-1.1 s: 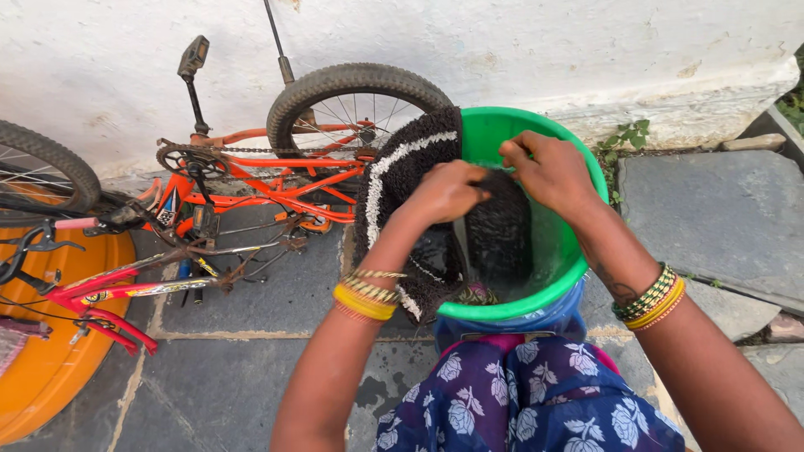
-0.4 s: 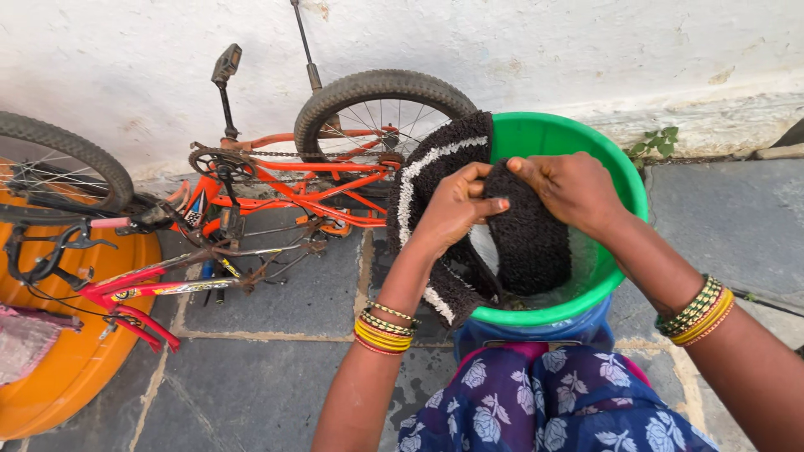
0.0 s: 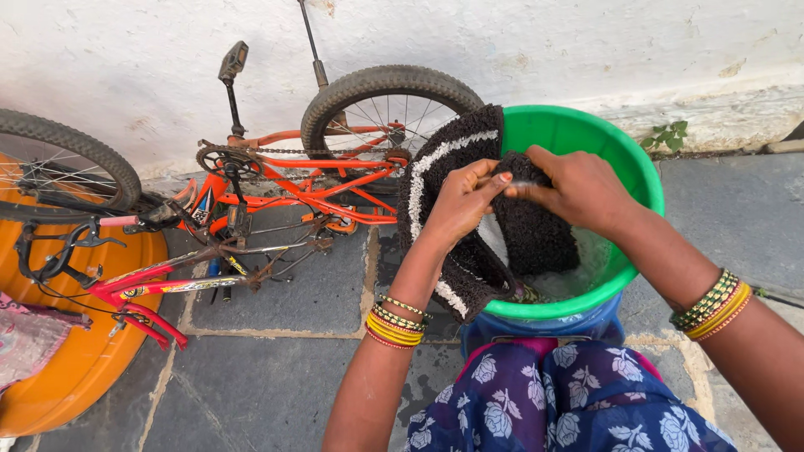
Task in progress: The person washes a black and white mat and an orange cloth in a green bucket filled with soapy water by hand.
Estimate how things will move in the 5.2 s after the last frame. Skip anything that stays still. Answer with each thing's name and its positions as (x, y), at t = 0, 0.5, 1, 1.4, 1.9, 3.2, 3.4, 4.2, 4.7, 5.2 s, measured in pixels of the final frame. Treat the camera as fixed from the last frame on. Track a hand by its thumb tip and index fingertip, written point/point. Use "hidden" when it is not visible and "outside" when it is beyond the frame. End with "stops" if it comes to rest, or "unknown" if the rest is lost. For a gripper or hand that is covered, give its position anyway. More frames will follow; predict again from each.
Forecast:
black and white shaggy mat: (498, 208) (493, 209) (498, 209) (498, 210) (504, 213) (501, 197) (495, 203) (476, 203) (467, 198) (475, 190)
left hand: (509, 173)/(512, 176) (507, 178)/(509, 174) (517, 187)/(515, 181) (497, 154)/(477, 190) (518, 180)/(517, 182) (556, 198)/(554, 189) (550, 216)/(556, 185) (528, 218)/(515, 217) (458, 117)/(460, 117) (536, 122)/(550, 118)
right hand: (508, 201)/(529, 165) (509, 190)/(525, 158) (512, 165)/(533, 167) (492, 228)/(516, 156) (526, 161)/(558, 187) (559, 129)/(565, 90) (551, 168)/(511, 173) (559, 201)/(548, 185) (526, 205)/(523, 132) (501, 192)/(518, 172)

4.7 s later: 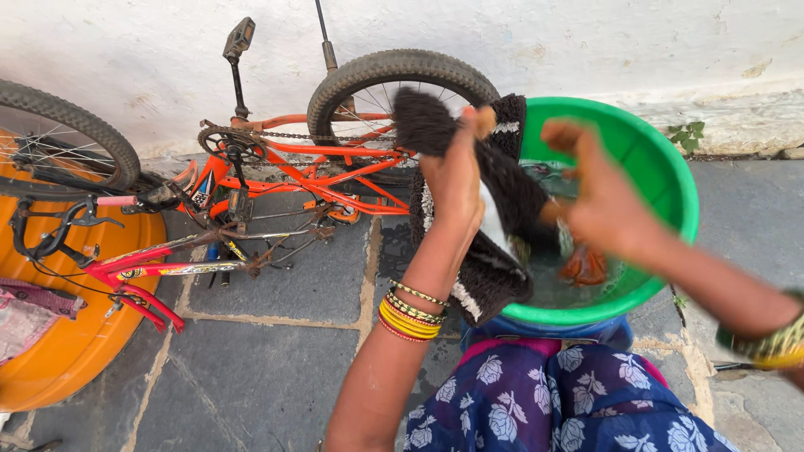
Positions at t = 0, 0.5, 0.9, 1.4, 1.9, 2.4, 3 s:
black and white shaggy mat: (484, 195) (491, 186) (490, 202) (488, 192) (490, 189) (496, 207) (490, 208)
left hand: (479, 109)/(480, 109) (562, 117)/(576, 114) (536, 128)/(539, 140) (473, 88)/(466, 97) (480, 77)/(445, 101) (539, 152)/(499, 125) (568, 193)/(536, 173)
right hand: (547, 204)/(547, 127) (518, 189)/(537, 169) (517, 214)/(524, 204) (522, 232)/(562, 200) (534, 219)/(562, 218) (588, 133)/(593, 143) (588, 128)/(586, 149)

